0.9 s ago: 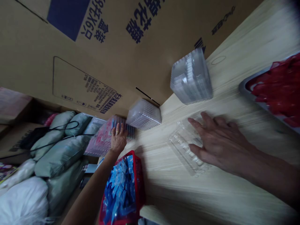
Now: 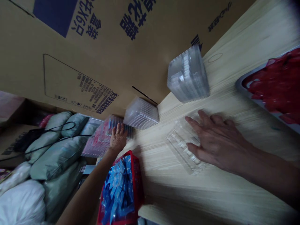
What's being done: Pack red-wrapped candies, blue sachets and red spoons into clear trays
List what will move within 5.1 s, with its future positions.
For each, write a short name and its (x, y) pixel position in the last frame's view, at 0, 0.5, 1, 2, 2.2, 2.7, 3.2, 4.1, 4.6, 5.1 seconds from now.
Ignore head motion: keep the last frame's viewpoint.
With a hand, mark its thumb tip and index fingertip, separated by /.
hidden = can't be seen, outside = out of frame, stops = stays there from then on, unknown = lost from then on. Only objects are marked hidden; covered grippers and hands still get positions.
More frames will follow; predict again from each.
clear plastic tray: (189, 144) (190, 144) (191, 142) (189, 143) (190, 143) (190, 146) (172, 160) (213, 149) (204, 150) (198, 155)
clear plastic tray: hidden hidden hidden hidden hidden hidden hidden (160, 163) (170, 160) (163, 166)
left hand: (125, 136)/(127, 131) (126, 137)/(129, 133) (128, 137)/(132, 133) (127, 136)/(131, 133) (129, 136)/(133, 133) (129, 136)/(134, 132) (173, 174)/(169, 161) (155, 169)/(154, 163) (176, 167)/(170, 152) (124, 187)/(121, 171)
right hand: (191, 142)/(188, 119) (191, 142)/(188, 119) (191, 142)/(188, 119) (190, 143)/(188, 120) (191, 143)/(188, 121) (191, 142)/(188, 118) (175, 152)/(171, 126) (176, 173)/(165, 150) (207, 151)/(198, 133) (207, 157)/(200, 136)

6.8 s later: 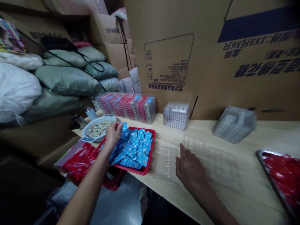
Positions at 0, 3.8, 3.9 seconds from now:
red spoon: hidden (165, 157) (167, 147)
red spoon: hidden (172, 156) (178, 147)
left hand: (122, 124)/(123, 126) (187, 134)/(185, 129) (187, 130)/(187, 127)
right hand: (178, 157)/(180, 145) (193, 156)/(192, 136) (212, 159)/(212, 140)

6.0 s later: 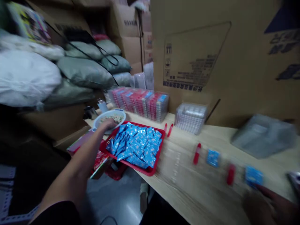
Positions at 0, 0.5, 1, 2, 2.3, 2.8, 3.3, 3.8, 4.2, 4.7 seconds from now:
small green and white packets: hidden hidden (145, 116) (215, 152) (216, 152) (217, 154) (219, 155) (218, 157) (218, 157) (216, 154)

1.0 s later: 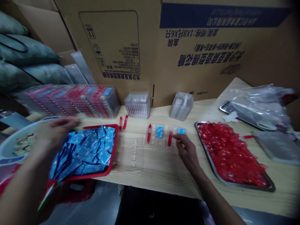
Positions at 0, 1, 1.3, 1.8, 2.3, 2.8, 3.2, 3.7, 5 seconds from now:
small green and white packets: (76, 119) (158, 130) (158, 130) (159, 131) (160, 131) (160, 133) (159, 133) (158, 131) (156, 134)
left hand: (97, 121)/(100, 126) (156, 131)/(157, 127) (157, 130)/(158, 127) (161, 131)/(157, 127) (163, 130)/(162, 128) (162, 132)/(159, 129) (163, 131)/(158, 129) (158, 130)/(154, 125) (157, 135)/(156, 132)
right hand: (176, 143)/(172, 138) (164, 128)/(160, 127) (160, 130)/(157, 128) (162, 129)/(161, 131) (163, 129)/(161, 131) (164, 130)/(164, 134) (163, 132)/(162, 134) (163, 132)/(157, 129) (174, 127)/(169, 123)

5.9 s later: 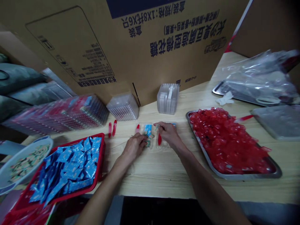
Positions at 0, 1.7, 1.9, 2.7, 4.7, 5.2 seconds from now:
small green and white packets: (147, 142) (156, 127) (157, 127) hidden hidden (159, 125)
left hand: (145, 142)/(148, 142) (155, 126)/(153, 122) (155, 128)/(158, 124) (169, 141)/(175, 142) (144, 137)/(146, 136) (160, 124)/(155, 123)
right hand: (159, 127)/(153, 126) (158, 128)/(152, 125) (157, 130)/(154, 120) (173, 119)/(169, 115) (171, 121)/(166, 120) (156, 127)/(156, 128)

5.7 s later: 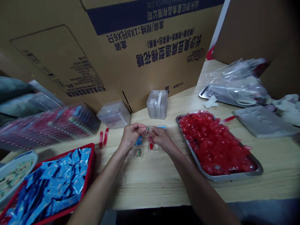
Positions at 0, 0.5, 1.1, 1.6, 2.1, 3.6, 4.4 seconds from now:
clear plastic tray: (111, 171) (111, 171) (111, 171) (111, 171) (110, 174) (121, 185) (122, 178)
small green and white packets: (148, 131) (158, 135) (159, 146) (160, 157) stops
left hand: (149, 129)/(146, 128) (155, 136)/(158, 135) (162, 151)/(168, 151) (147, 150)/(147, 135) (119, 194)/(120, 179) (131, 211)/(133, 191) (112, 177)/(104, 166)
right hand: (148, 134)/(148, 135) (164, 126)/(160, 121) (166, 124)/(162, 121) (159, 131)/(157, 125) (140, 164)/(133, 154) (152, 146)/(150, 144) (139, 143)/(132, 133)

